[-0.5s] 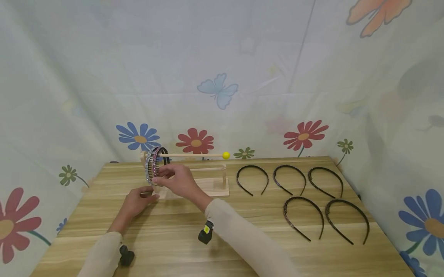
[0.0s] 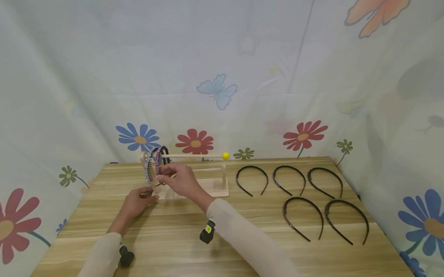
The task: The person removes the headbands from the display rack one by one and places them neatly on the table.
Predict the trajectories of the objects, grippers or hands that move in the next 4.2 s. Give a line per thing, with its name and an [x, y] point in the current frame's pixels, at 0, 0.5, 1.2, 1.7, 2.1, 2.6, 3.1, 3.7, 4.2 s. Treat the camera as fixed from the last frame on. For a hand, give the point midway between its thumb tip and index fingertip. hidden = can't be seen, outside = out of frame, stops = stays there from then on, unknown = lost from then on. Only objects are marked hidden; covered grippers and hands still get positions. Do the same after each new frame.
black headband with pink rhinestones: [159, 160] [168, 159] [178, 155] [185, 153] [189, 151] [194, 149] [205, 146] [216, 143] [224, 142]
right hand: [156, 174] [164, 170] [173, 167] [180, 164] [184, 161] [189, 159] [199, 154] [209, 151] [217, 150]

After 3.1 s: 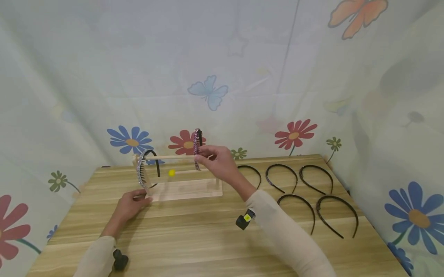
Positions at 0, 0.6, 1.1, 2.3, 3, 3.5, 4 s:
black headband with pink rhinestones: [198, 146] [208, 143] [216, 143] [230, 157] [236, 171] [243, 183] [246, 191]
right hand: [192, 154] [202, 151] [210, 150] [223, 160] [228, 174] [234, 183] [237, 190]

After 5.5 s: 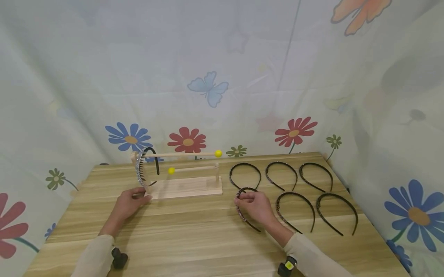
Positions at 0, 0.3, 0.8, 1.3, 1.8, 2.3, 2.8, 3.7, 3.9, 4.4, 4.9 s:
right hand: [232, 198] [230, 199] [228, 204] [229, 206] [226, 193] [210, 179] [182, 174] [143, 175] [140, 175] [136, 176] [136, 176]

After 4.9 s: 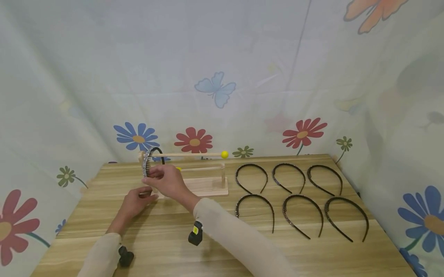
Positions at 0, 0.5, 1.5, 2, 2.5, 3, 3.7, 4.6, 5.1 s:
black headband with silver-blue rhinestones: [148, 162] [153, 162] [173, 155] [182, 153] [187, 150] [192, 147] [210, 139] [228, 138] [233, 145]
right hand: [142, 175] [148, 175] [168, 167] [176, 164] [182, 161] [187, 158] [204, 149] [220, 146] [224, 153]

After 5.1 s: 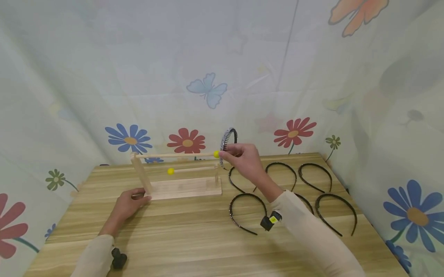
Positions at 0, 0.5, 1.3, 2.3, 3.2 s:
black headband with silver-blue rhinestones: [226, 145] [223, 161] [213, 182] [202, 202] [200, 210]
right hand: [216, 152] [214, 163] [204, 183] [189, 201] [187, 207]

